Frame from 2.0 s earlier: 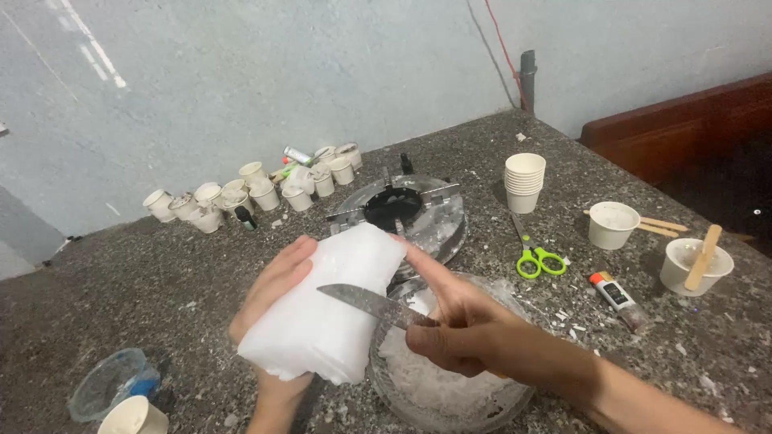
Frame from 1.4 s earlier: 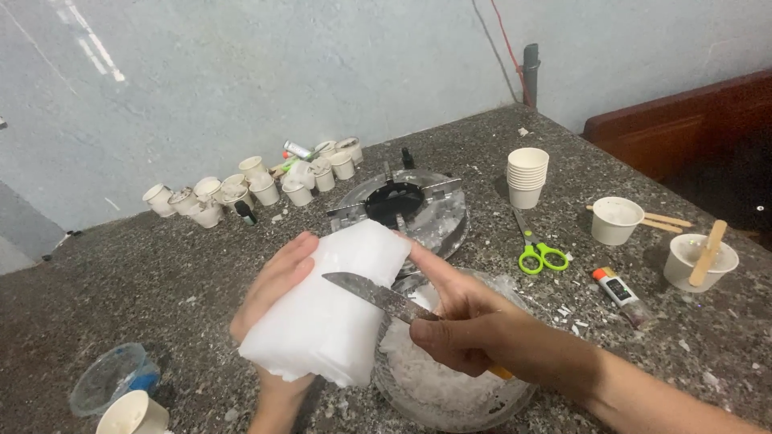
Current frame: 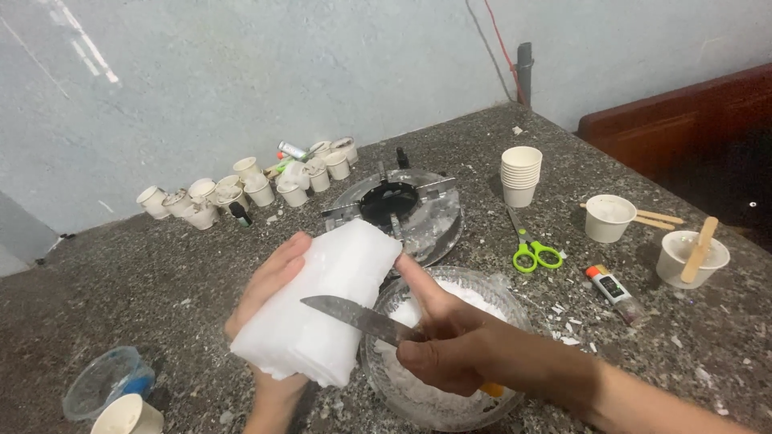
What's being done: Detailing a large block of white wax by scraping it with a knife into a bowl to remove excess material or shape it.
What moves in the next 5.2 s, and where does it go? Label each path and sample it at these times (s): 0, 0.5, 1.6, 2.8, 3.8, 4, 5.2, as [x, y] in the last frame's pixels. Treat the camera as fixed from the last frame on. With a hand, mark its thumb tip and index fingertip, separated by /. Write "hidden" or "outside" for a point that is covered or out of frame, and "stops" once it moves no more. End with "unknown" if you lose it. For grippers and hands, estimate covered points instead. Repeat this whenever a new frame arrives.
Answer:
knife with orange handle: [393, 332] [397, 321] [404, 292] [404, 291] [408, 285] [409, 284] [401, 308]
left hand: [327, 315]/[300, 263] [322, 317]/[300, 263] [311, 303]/[304, 267] [321, 316]/[309, 267] [327, 305]/[303, 263] [319, 310]/[304, 265] [308, 318]/[304, 254]
right hand: [395, 360]/[373, 244] [402, 344]/[379, 243] [400, 312]/[361, 242] [405, 311]/[367, 243] [417, 305]/[375, 244] [415, 306]/[369, 243] [404, 331]/[394, 253]

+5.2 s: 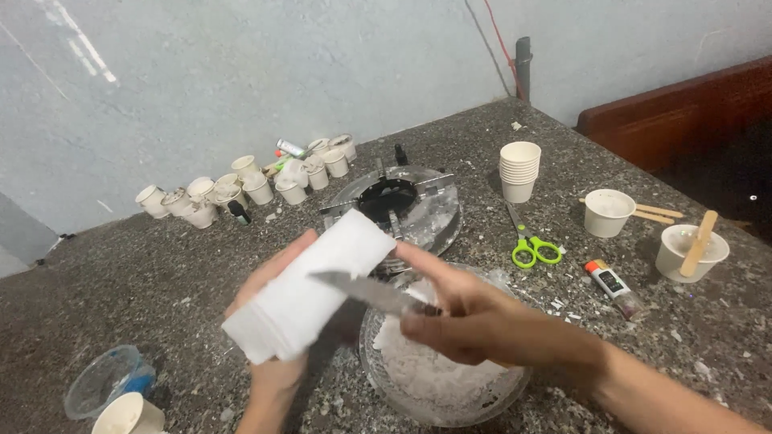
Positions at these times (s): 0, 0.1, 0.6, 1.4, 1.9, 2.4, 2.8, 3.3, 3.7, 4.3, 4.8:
white wax block: [308, 288] [303, 274] [313, 261] [327, 267] [324, 279] [326, 283] [329, 286] [330, 286] [328, 287] stops
knife with orange handle: [398, 303] [427, 279] [469, 245] [411, 265] [405, 281] [413, 287] [414, 291] stops
left hand: [305, 313]/[301, 249] [335, 298]/[280, 246] [304, 282]/[285, 241] [335, 296]/[302, 252] [333, 298]/[308, 266] [337, 308]/[314, 261] [339, 312]/[314, 263] [337, 308]/[316, 265] [338, 308]/[312, 266] [337, 317]/[305, 264] [337, 319]/[309, 267]
right hand: [400, 324]/[392, 248] [404, 315]/[380, 237] [443, 250]/[416, 263] [416, 275]/[409, 221] [406, 295]/[386, 220] [415, 297]/[390, 225] [415, 299]/[388, 233] [418, 301]/[386, 230] [424, 301]/[383, 230] [425, 306]/[382, 237] [423, 304]/[383, 245]

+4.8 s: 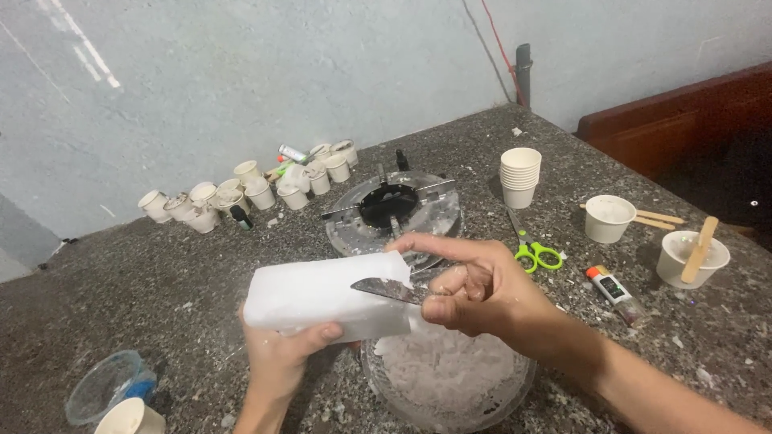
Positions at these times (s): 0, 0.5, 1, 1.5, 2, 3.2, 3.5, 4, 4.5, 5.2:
left hand: [338, 323]/[310, 271] [336, 330]/[310, 269] [339, 328]/[312, 267] [346, 332]/[316, 272] [336, 334]/[322, 273] [324, 319]/[303, 265] [323, 319]/[302, 263] [326, 327]/[304, 266] [331, 330]/[309, 266] [337, 339]/[321, 274]
right hand: [423, 308]/[383, 250] [422, 314]/[389, 262] [421, 310]/[393, 256] [428, 307]/[392, 264] [425, 319]/[385, 278] [411, 316]/[381, 247] [410, 323]/[379, 248] [413, 322]/[380, 256] [418, 320]/[381, 261] [421, 307]/[389, 277]

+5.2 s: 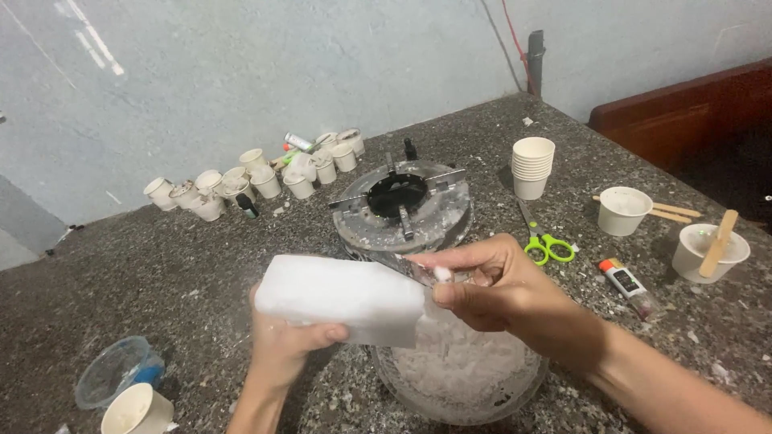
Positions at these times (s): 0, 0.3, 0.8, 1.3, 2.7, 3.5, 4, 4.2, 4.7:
white wax block: [341, 299] [329, 287] [325, 285] [326, 281] [326, 283] [394, 255] [394, 260] [376, 269] [338, 287]
knife with orange handle: [429, 278] [423, 285] [423, 295] [422, 297] [425, 298] [490, 282] [498, 272] [484, 278] [419, 296]
left hand: [346, 327]/[329, 261] [335, 312]/[313, 250] [331, 306]/[308, 249] [334, 302]/[311, 249] [334, 304]/[311, 249] [378, 291]/[361, 223] [384, 294]/[367, 232] [369, 303]/[351, 237] [333, 317]/[306, 259]
right hand: [434, 296]/[399, 265] [434, 299]/[394, 242] [424, 311]/[392, 233] [424, 311]/[393, 227] [428, 310]/[389, 233] [494, 304]/[459, 227] [500, 290]/[463, 222] [484, 296]/[453, 226] [421, 323]/[386, 243]

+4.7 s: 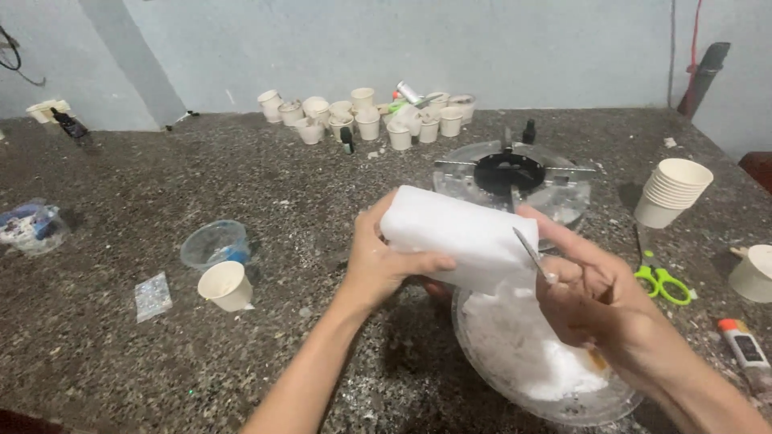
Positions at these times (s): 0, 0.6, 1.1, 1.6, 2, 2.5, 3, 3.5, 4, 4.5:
knife with orange handle: [545, 275] [551, 293] [555, 297] [553, 300] [550, 296] [546, 288] [549, 272] [544, 275] [547, 261] [548, 274]
left hand: [453, 263]/[431, 201] [454, 264]/[438, 201] [448, 263]/[441, 205] [445, 264]/[438, 207] [448, 266]/[442, 209] [447, 273]/[437, 210] [459, 253]/[445, 197] [456, 259]/[443, 201] [463, 267]/[451, 208] [454, 254]/[441, 206]
right hand: [547, 300]/[520, 213] [551, 315]/[525, 216] [563, 311]/[525, 219] [562, 310]/[510, 224] [558, 312]/[509, 228] [556, 307]/[519, 231] [551, 292]/[525, 224] [545, 297]/[523, 227] [554, 285]/[528, 237] [552, 298]/[525, 215]

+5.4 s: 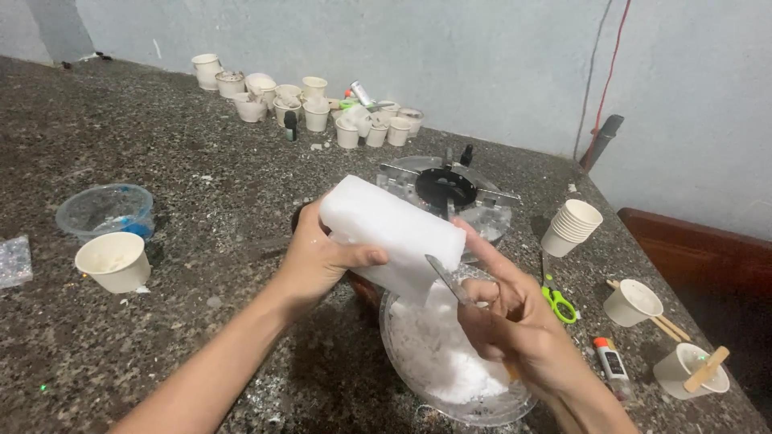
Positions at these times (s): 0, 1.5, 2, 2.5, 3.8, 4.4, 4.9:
white wax block: [392, 235] [396, 243] [397, 245] [397, 246] [390, 245] [397, 251] [398, 251]
knife with orange handle: [462, 295] [469, 291] [470, 288] [474, 282] [460, 295] [467, 291] [480, 275]
right hand: [468, 324]/[459, 225] [472, 313]/[460, 237] [474, 309]/[459, 239] [476, 304]/[462, 244] [456, 321]/[452, 222] [464, 313]/[458, 233] [497, 299]/[478, 249]

